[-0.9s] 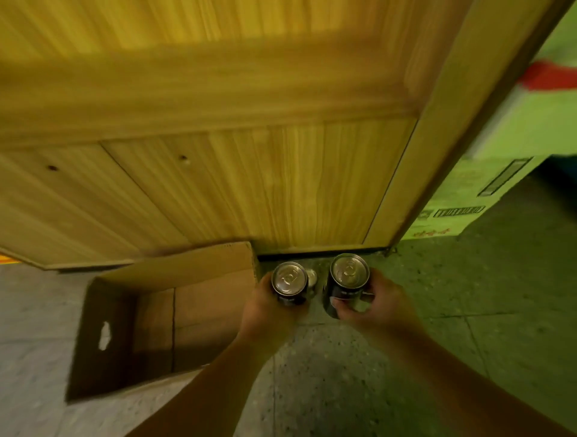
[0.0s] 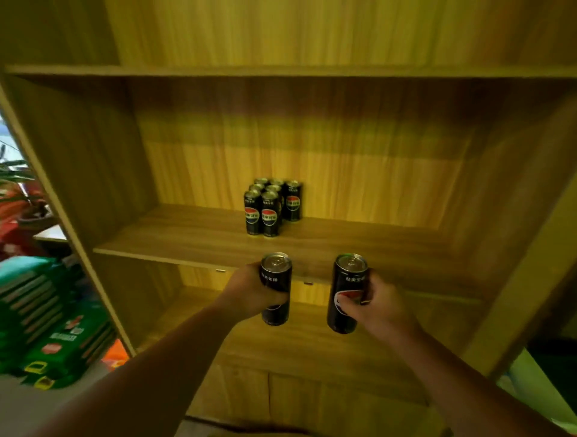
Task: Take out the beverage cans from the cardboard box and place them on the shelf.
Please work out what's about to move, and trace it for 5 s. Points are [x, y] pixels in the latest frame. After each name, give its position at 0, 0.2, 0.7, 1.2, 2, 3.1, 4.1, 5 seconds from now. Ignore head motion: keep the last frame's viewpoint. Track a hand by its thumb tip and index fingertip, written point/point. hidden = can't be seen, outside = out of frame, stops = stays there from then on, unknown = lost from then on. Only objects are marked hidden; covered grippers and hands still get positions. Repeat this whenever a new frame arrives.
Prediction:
black Pepsi can: [276, 288] [248, 259] [239, 230] [241, 219] [247, 219] [250, 221] [249, 215] [249, 215]
black Pepsi can: [347, 293] [312, 268] [274, 241] [266, 223] stops
left hand: [286, 298]/[282, 278] [259, 267]/[254, 251] [245, 235]/[243, 223] [245, 226]/[244, 216] [254, 230]/[250, 216] [250, 238]/[245, 220] [244, 308]/[243, 271] outside/[384, 428]
right hand: [336, 297]/[349, 278] [302, 270]/[313, 251] [264, 245]/[273, 233] [257, 226]/[269, 218] [254, 222]/[265, 211] [257, 234]/[273, 225] [270, 300]/[295, 273] outside

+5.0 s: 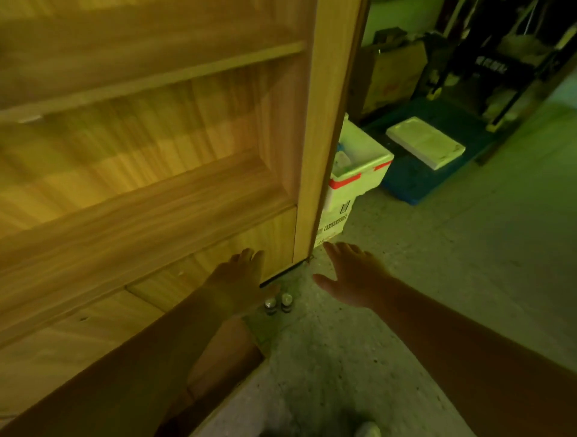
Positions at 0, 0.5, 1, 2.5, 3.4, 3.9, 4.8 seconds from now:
black Pepsi can: [270, 305] [270, 305] [270, 305] [36, 142] outside outside outside
black Pepsi can: [287, 303] [287, 303] [287, 303] [172, 122] outside outside outside
left hand: [279, 283]/[263, 246] [290, 321]/[276, 302] [276, 317]/[261, 308] [43, 159]/outside outside outside outside
right hand: [311, 272]/[325, 237] [305, 318]/[311, 296] [292, 314]/[297, 294] [139, 140]/[143, 97] outside outside outside

